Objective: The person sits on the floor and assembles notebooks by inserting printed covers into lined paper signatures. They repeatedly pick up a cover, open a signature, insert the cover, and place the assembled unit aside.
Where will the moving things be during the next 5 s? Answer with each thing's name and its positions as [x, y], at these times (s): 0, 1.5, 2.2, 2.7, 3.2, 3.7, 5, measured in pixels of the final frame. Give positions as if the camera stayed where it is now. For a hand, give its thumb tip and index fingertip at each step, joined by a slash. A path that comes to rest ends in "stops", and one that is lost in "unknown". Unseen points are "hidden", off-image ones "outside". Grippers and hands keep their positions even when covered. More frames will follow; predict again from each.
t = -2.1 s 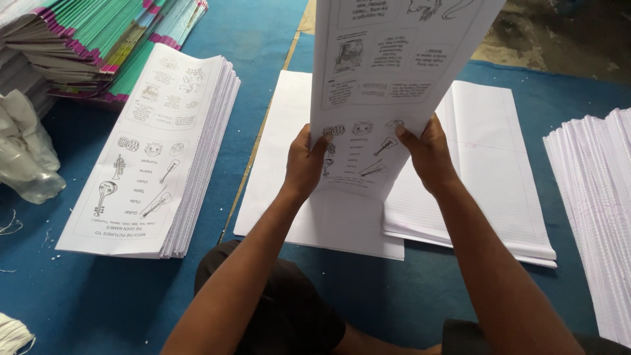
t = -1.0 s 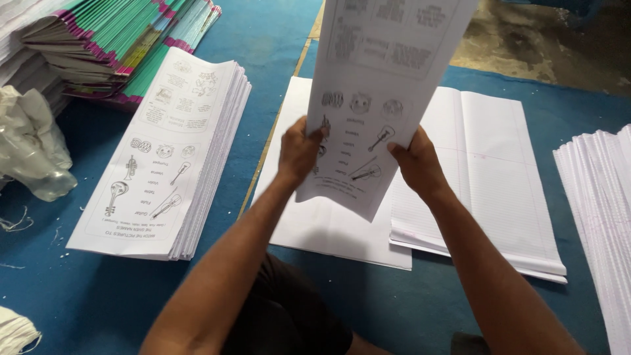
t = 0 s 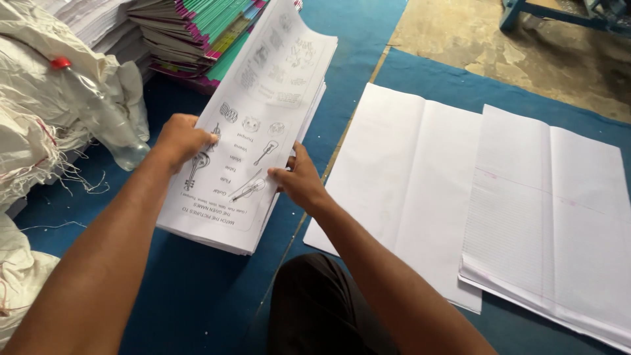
folded booklet with printed cover: [258, 123] [248, 140] stops
left hand: [214, 138]/[214, 135] [215, 163]/[188, 126] [421, 209]/[409, 193] [468, 255]/[461, 244] [469, 257]/[465, 250] [468, 260]/[468, 252] [489, 254]/[473, 256]
right hand: [270, 168]/[287, 141] [264, 192]/[286, 171] [458, 233]/[461, 224] [499, 282]/[500, 277] [494, 284]/[498, 274] [499, 277]/[498, 275] [511, 277]/[511, 278]

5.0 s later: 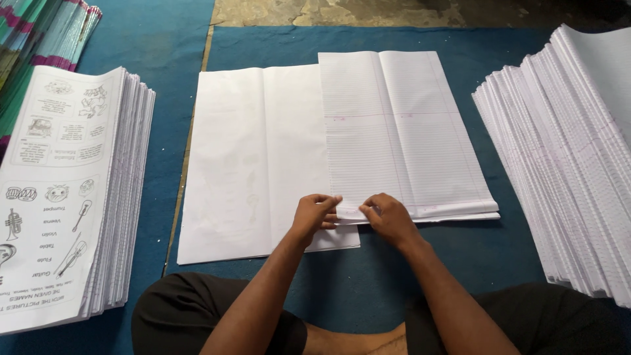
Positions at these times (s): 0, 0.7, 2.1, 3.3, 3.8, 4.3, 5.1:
folded lined paper signature: [606, 104] [606, 104] outside outside [547, 75] [469, 92] [462, 93]
lined paper sheet: [396, 131] [394, 134] [389, 132] [391, 133] [394, 135] [366, 138] [364, 137]
left hand: [339, 197]/[334, 203] [344, 210]/[342, 196] [337, 209]/[342, 204] [339, 206]/[344, 202] [340, 208]/[345, 205] stops
right hand: [363, 209]/[366, 209] [405, 213]/[427, 206] [625, 144]/outside [583, 173]/[623, 146] [522, 126]/[530, 117] [475, 122]/[482, 112] [467, 129]/[473, 121]

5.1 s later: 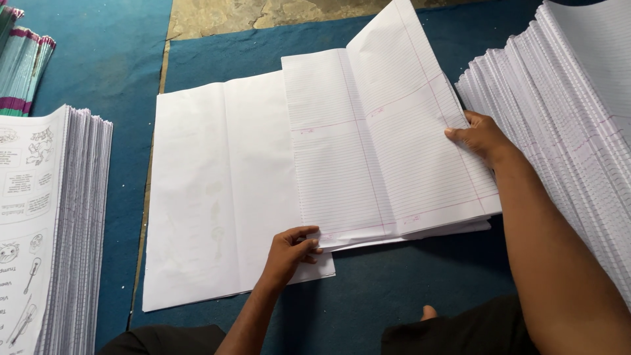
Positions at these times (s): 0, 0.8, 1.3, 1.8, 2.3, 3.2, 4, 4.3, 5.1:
folded lined paper signature: [419, 113] [413, 121] [411, 131] [423, 143] [423, 143] hidden hidden hidden hidden
lined paper sheet: [340, 146] [342, 144] [342, 145] [346, 151] [392, 126] [416, 134] [418, 134] [418, 136] [370, 130]
left hand: [315, 241]/[315, 228] [314, 241]/[315, 228] [314, 242]/[315, 229] [338, 222]/[342, 212] [442, 224]/[439, 195] [403, 219]/[400, 216] [403, 220]/[402, 216] [401, 219]/[400, 216] [336, 214]/[336, 212]
right hand: [447, 132]/[454, 120] [449, 140]/[457, 130] [455, 147]/[467, 134] [401, 144]/[413, 149] [428, 165]/[436, 159] [473, 187]/[485, 188] [455, 177]/[474, 178] [457, 174]/[468, 186] [407, 182]/[405, 171]

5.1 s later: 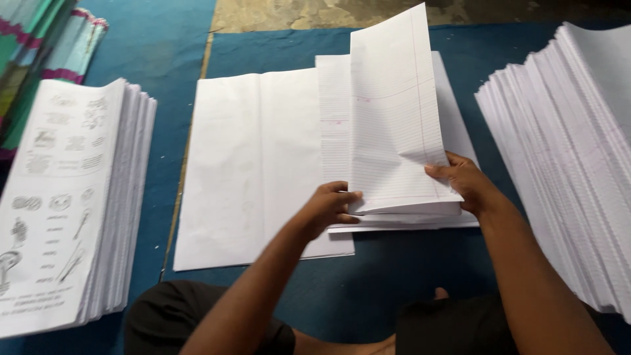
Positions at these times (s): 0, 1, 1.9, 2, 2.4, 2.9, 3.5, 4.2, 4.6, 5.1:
lined paper sheet: [396, 118] [302, 143] [302, 146] [303, 147] [303, 146] [304, 147] [302, 146] [301, 145] [298, 146] [318, 80]
printed cover sheet: [262, 161] [257, 157] [256, 159] [256, 159] [254, 160] [254, 161] [253, 160] [235, 156] [237, 148] [295, 138]
left hand: [359, 192]/[357, 193] [170, 227]/[179, 225] [201, 228]/[183, 210] [218, 230]/[185, 203] [228, 264]/[201, 201] [222, 262]/[204, 202] [183, 216]/[167, 205] [197, 204]/[202, 198] [234, 187]/[244, 181] [297, 177]/[303, 188]
right hand: [426, 168]/[424, 159] [331, 194]/[330, 187] stops

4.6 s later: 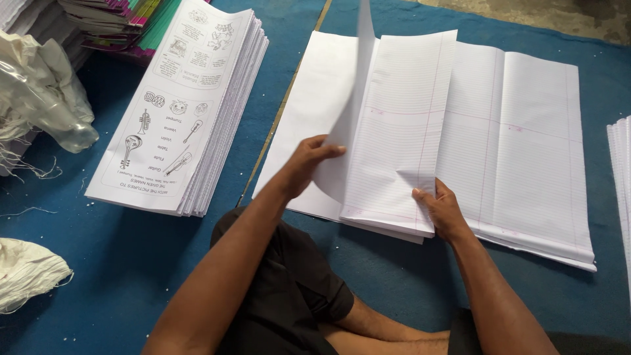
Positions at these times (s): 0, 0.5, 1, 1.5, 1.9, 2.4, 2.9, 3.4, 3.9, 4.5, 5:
lined paper sheet: [402, 130] [452, 67] hidden hidden hidden hidden hidden hidden hidden hidden hidden
printed cover sheet: [350, 113] [402, 121] [398, 130] [399, 130] [399, 130] [394, 129] [378, 130] [385, 126] [393, 124] [392, 79] [415, 48]
left hand: [343, 151]/[345, 148] [399, 161]/[396, 174] [352, 174]/[352, 176] [351, 170]/[357, 175] [353, 171]/[360, 178] [355, 170]/[356, 166] [335, 162]/[335, 156] [344, 166]/[348, 163] [354, 172]/[355, 174] [349, 83]/[354, 77] [361, 72]/[367, 71]
right hand: [415, 191]/[414, 183] [417, 191]/[415, 182] [419, 192]/[414, 187] [420, 191]/[415, 186] [420, 192]/[414, 186] [423, 182]/[412, 187] [426, 180]/[413, 191] [432, 146]/[408, 160] [416, 161]/[417, 147] [417, 145]/[418, 127] [437, 83]/[445, 63]

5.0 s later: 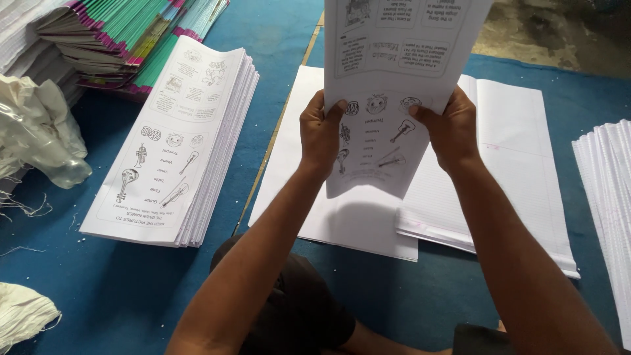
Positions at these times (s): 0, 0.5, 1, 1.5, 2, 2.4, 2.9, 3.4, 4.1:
printed cover sheet: [389, 79] [399, 81] [392, 81] [371, 75] [263, 90] [180, 124] [178, 137] stops
left hand: [344, 101]/[349, 99] [344, 129]/[346, 131] [341, 133]/[345, 131] [325, 105]/[325, 110] [215, 107]/[217, 107] [124, 139]/[124, 137] [128, 152]/[121, 150] [127, 155]/[116, 139] [230, 139]/[220, 118]
right hand: [411, 107]/[416, 91] [415, 127]/[418, 111] [408, 133]/[407, 125] [395, 120]/[396, 108] [281, 130]/[290, 108] [185, 162]/[200, 139] [174, 172]/[194, 150] [185, 177]/[214, 154] [269, 169]/[276, 154]

